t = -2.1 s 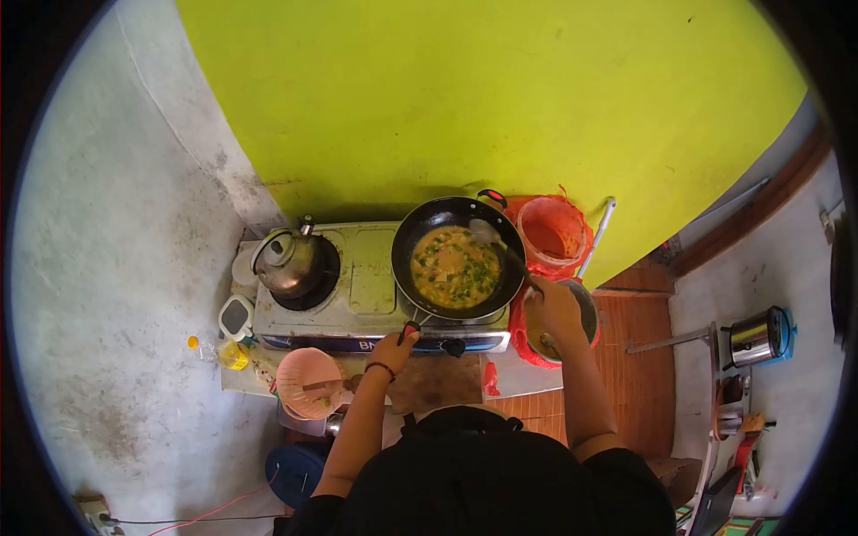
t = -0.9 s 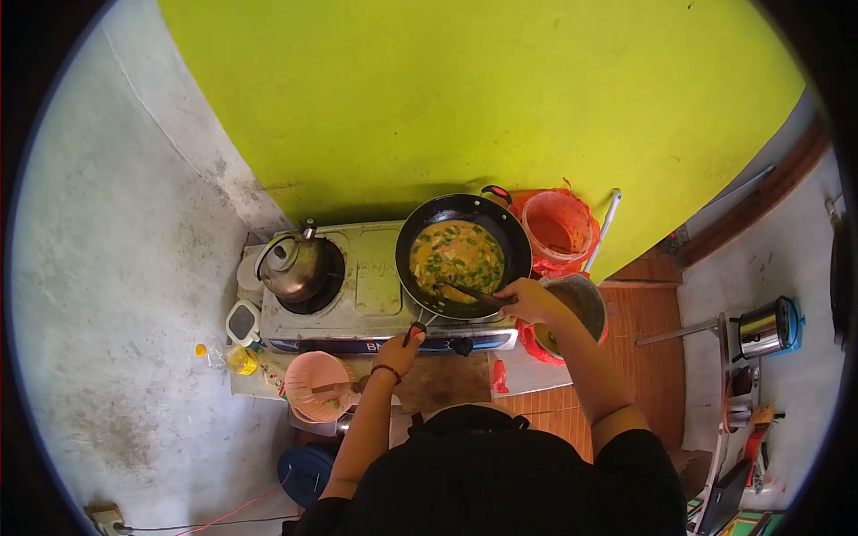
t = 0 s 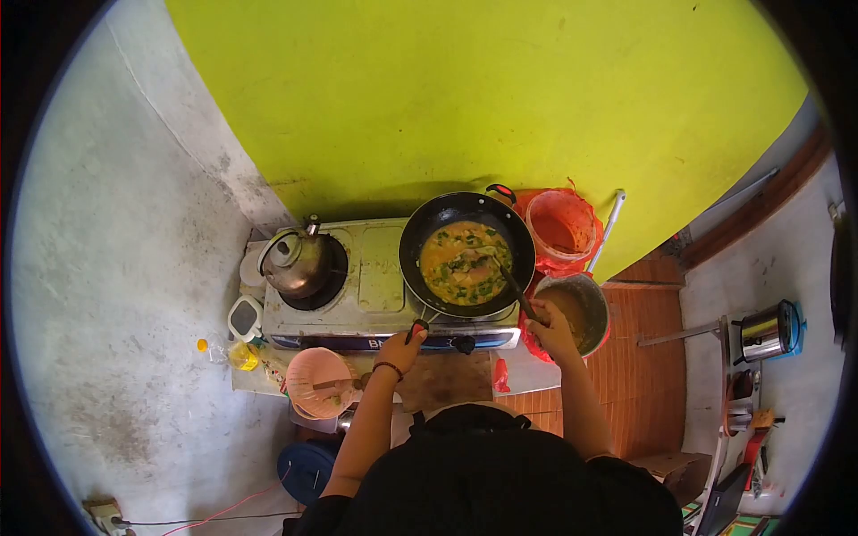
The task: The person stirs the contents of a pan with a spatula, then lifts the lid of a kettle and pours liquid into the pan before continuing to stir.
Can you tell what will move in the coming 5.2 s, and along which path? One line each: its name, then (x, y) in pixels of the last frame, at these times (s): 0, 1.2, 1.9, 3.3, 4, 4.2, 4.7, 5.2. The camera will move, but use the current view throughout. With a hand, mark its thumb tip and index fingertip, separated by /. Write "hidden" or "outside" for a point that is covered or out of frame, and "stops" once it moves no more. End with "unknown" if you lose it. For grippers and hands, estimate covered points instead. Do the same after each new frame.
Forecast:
metal spatula with black handle: (507, 277) (486, 283) (489, 287) (520, 249) (507, 242) (485, 243) (472, 270) (474, 242)
right hand: (531, 319)/(529, 305) (508, 324)/(504, 301) (515, 331)/(509, 311) (539, 293)/(542, 276) (523, 283)/(527, 265) (511, 282)/(510, 268) (520, 300)/(510, 277) (488, 288)/(489, 264)

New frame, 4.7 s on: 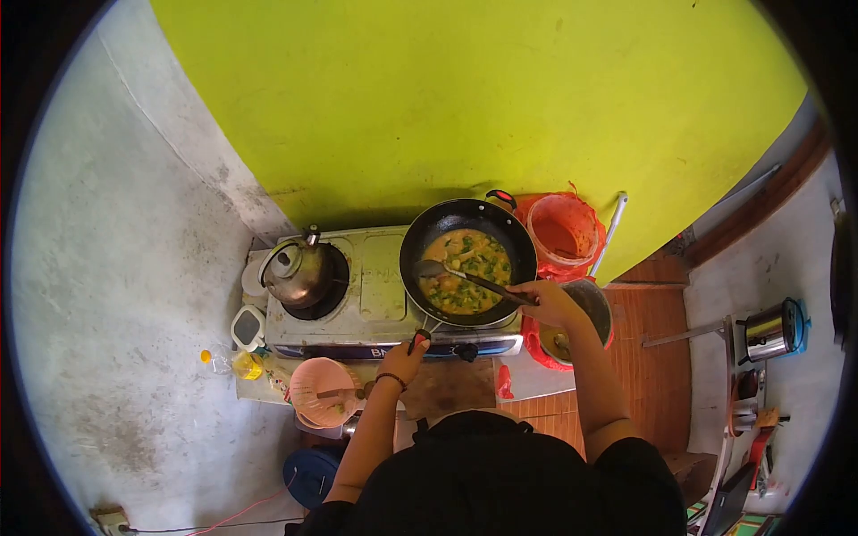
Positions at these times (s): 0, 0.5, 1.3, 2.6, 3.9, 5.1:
metal spatula with black handle: (473, 279) (474, 251) (467, 306) (517, 261) (490, 259) (456, 275)
right hand: (522, 309)/(511, 286) (489, 297)/(490, 273) (510, 353)/(497, 330) (537, 294)/(535, 281) (507, 292)/(508, 279) (488, 323)/(480, 301)

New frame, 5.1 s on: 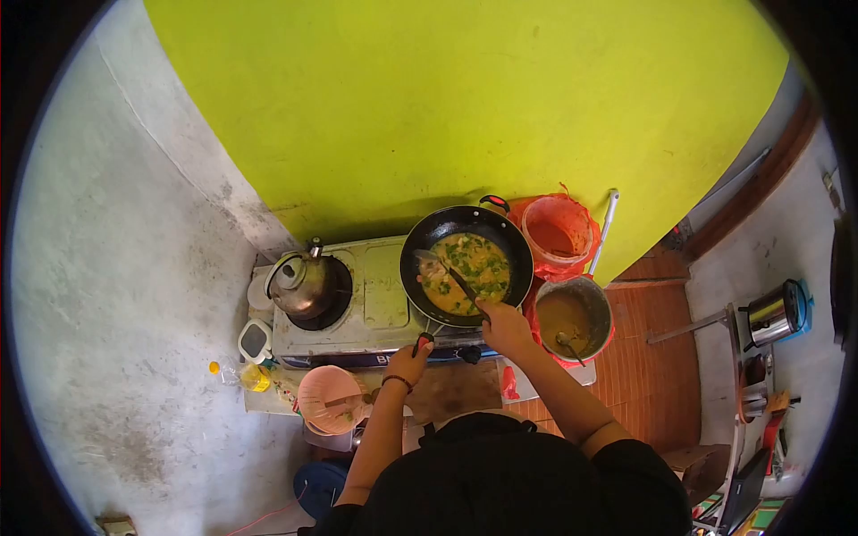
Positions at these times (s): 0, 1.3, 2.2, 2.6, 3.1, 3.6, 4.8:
metal spatula with black handle: (454, 277) (477, 305) (492, 290) (519, 306) (509, 307) (486, 271) (503, 313)
right hand: (488, 321)/(479, 301) (521, 338)/(505, 327) (529, 331)/(516, 315) (561, 340)/(555, 326) (548, 336)/(538, 327) (517, 312)/(508, 294) (545, 345)/(533, 331)

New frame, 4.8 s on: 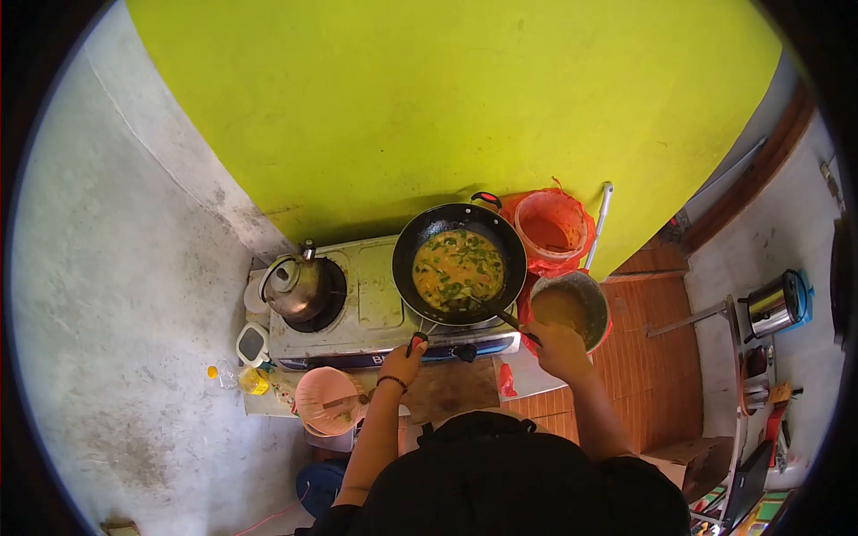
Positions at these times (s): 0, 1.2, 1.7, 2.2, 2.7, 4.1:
metal spatula with black handle: (495, 311) (495, 306) (490, 306) (490, 263) (475, 241) (472, 242)
right hand: (538, 342)/(526, 329) (537, 330)/(527, 319) (532, 331)/(521, 320) (525, 302)/(521, 284) (506, 276)/(504, 262) (497, 275)/(495, 261)

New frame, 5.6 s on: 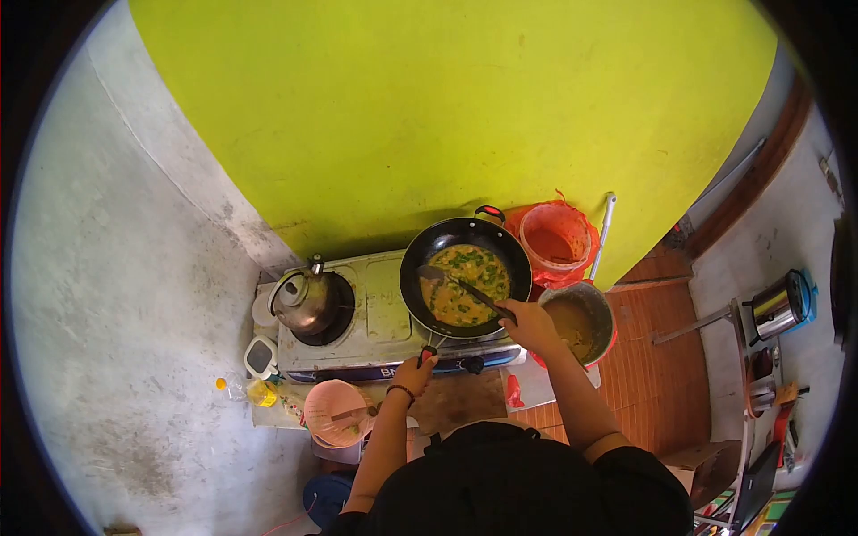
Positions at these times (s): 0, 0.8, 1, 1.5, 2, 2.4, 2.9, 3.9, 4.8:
metal spatula with black handle: (468, 288) (509, 323) (491, 321) (469, 287) (499, 308) (526, 309) (498, 294) (475, 280) (484, 292)
right hand: (503, 323)/(500, 304) (561, 343)/(548, 324) (536, 337)/(525, 330) (504, 323)/(494, 310) (538, 328)/(526, 322) (568, 339)/(557, 323) (539, 326)/(530, 312) (506, 315)/(504, 298) (508, 322)/(509, 314)

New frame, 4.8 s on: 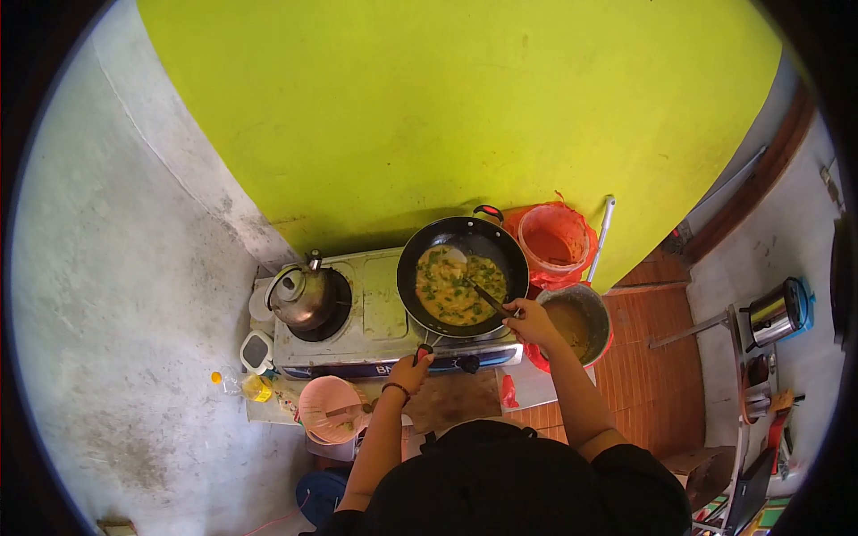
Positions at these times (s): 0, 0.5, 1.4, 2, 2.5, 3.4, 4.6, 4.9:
metal spatula with black handle: (481, 291) (503, 309) (476, 279) (511, 310) (504, 326) (470, 275) (513, 263) (483, 267)
right hand: (505, 322)/(506, 314) (556, 333)/(550, 316) (499, 316)/(498, 297) (553, 340)/(548, 327) (537, 351)/(531, 338) (490, 315)/(487, 296) (533, 302)/(532, 289) (505, 299)/(503, 285)

